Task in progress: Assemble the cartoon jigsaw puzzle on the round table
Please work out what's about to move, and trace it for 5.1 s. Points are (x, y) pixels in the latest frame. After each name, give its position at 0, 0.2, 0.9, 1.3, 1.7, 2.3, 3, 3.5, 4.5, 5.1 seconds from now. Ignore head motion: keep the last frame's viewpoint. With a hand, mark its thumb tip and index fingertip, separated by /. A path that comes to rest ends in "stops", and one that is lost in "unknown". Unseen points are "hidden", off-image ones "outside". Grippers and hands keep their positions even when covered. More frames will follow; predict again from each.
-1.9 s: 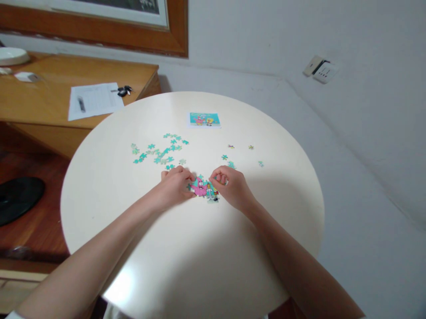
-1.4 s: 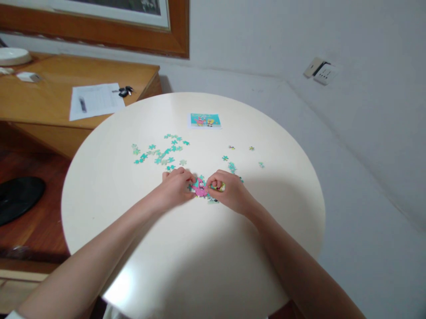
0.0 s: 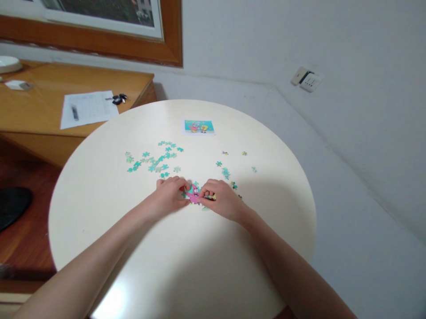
pale yellow-green jigsaw piece: (244, 153) (244, 153) (243, 157) (242, 159) (242, 160) (242, 160) (240, 160) (220, 164) (201, 192) (202, 199)
left hand: (189, 200)/(188, 194) (188, 200)/(188, 194) (189, 195)/(188, 193) (194, 192)/(191, 188) (196, 201)/(195, 188) (195, 196)/(194, 191) (191, 189)/(190, 191) (193, 187)/(194, 188) (196, 192)/(197, 196) (201, 197)/(201, 202)
right hand: (199, 198)/(201, 200) (214, 178)/(212, 177) (236, 161)/(238, 152) (241, 162)/(237, 159) (243, 161)/(243, 160) (242, 162)/(245, 162) (241, 161)/(242, 160) (221, 165)/(220, 162) (201, 192)/(204, 189) (203, 196)/(206, 195)

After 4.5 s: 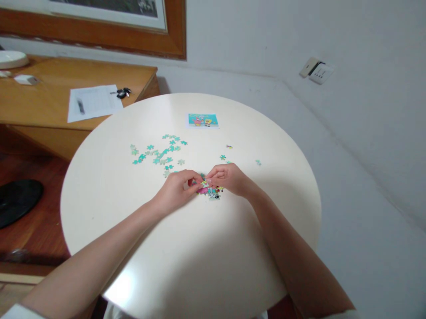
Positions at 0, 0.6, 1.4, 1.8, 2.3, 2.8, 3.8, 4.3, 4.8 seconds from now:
pale yellow-green jigsaw piece: (205, 183) (205, 191) (205, 195) hidden hidden hidden (204, 197) stops
left hand: (200, 184)/(201, 188) (205, 189)/(204, 194) (204, 193)/(202, 202) (204, 194)/(203, 204) (204, 195)/(203, 204) (204, 195)/(202, 205) (193, 173)/(184, 183) (204, 195)/(201, 167) (184, 178)/(199, 180)
right hand: (205, 184)/(208, 182) (207, 188)/(210, 187) (206, 185)/(210, 185) (206, 187)/(209, 186) (208, 197)/(211, 194) (208, 198)/(211, 195) (217, 166)/(228, 166) stops

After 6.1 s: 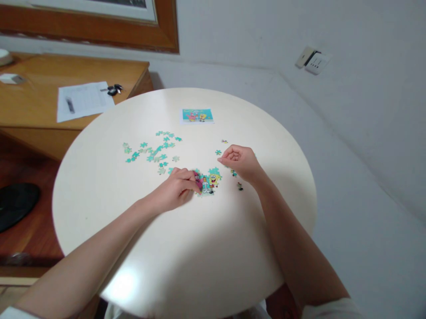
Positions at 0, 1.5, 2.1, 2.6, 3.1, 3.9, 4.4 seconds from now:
left hand: (190, 185)/(201, 195) (187, 171)/(194, 175) (179, 166)/(184, 170) (176, 164)/(179, 166) (175, 163)/(177, 164) (177, 163)/(178, 164) (205, 201)/(213, 186)
right hand: (213, 160)/(224, 161) (219, 162)/(228, 161) (232, 156)/(238, 156) (233, 156)/(238, 157) (232, 157)/(238, 158) (241, 184)/(242, 180) (239, 188)/(238, 184)

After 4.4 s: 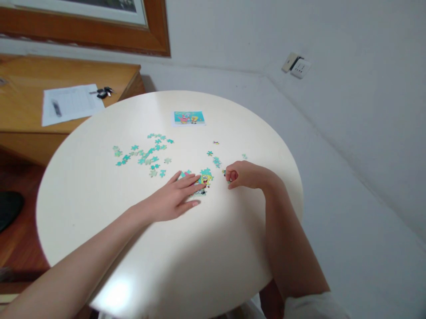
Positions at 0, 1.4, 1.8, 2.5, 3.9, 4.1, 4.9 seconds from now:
jigsaw piece with black shoe pattern: (229, 185) (205, 187) stops
left hand: (197, 202)/(205, 186) (193, 200)/(202, 192) (193, 200)/(202, 192) (195, 203)/(204, 192) (196, 199)/(203, 189) (195, 199)/(203, 189) (191, 186)/(198, 183)
right hand: (231, 188)/(230, 184) (205, 187)/(204, 187) (205, 186)/(204, 187) (204, 186)/(207, 185) (226, 175)/(226, 173) (226, 175)/(226, 175) (225, 174)/(222, 174)

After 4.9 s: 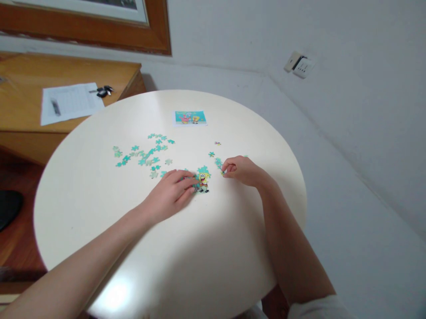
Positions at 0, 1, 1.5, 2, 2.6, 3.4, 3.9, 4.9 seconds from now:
teal jigsaw piece with yellow and dark marks: (223, 172) (210, 181) stops
left hand: (193, 188)/(199, 185) (194, 193)/(204, 187) (203, 205)/(210, 186) (205, 204)/(209, 187) (205, 202)/(208, 186) (205, 202)/(210, 185) (204, 201)/(209, 186) (200, 193)/(207, 184)
right hand: (227, 176)/(224, 175) (212, 181)/(210, 180) (211, 179)/(209, 180) (211, 180)/(209, 179) (210, 180)/(211, 180) (211, 181)/(210, 180) (210, 178)/(210, 179) (214, 171)/(214, 171)

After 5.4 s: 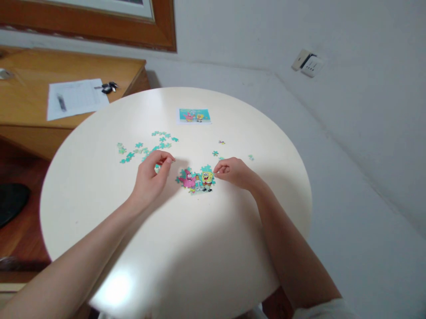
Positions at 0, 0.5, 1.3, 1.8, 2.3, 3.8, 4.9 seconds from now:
left hand: (170, 159)/(172, 162) (168, 161)/(173, 163) (173, 164)/(172, 164) (171, 164)/(171, 165) (162, 160)/(165, 160) (157, 161)/(163, 161) (156, 152)/(168, 153)
right hand: (218, 175)/(215, 176) (218, 173)/(217, 176) (221, 174)/(216, 176) (219, 171)/(216, 173) (220, 173)/(217, 175) (228, 163)/(223, 161) (231, 163)/(225, 149)

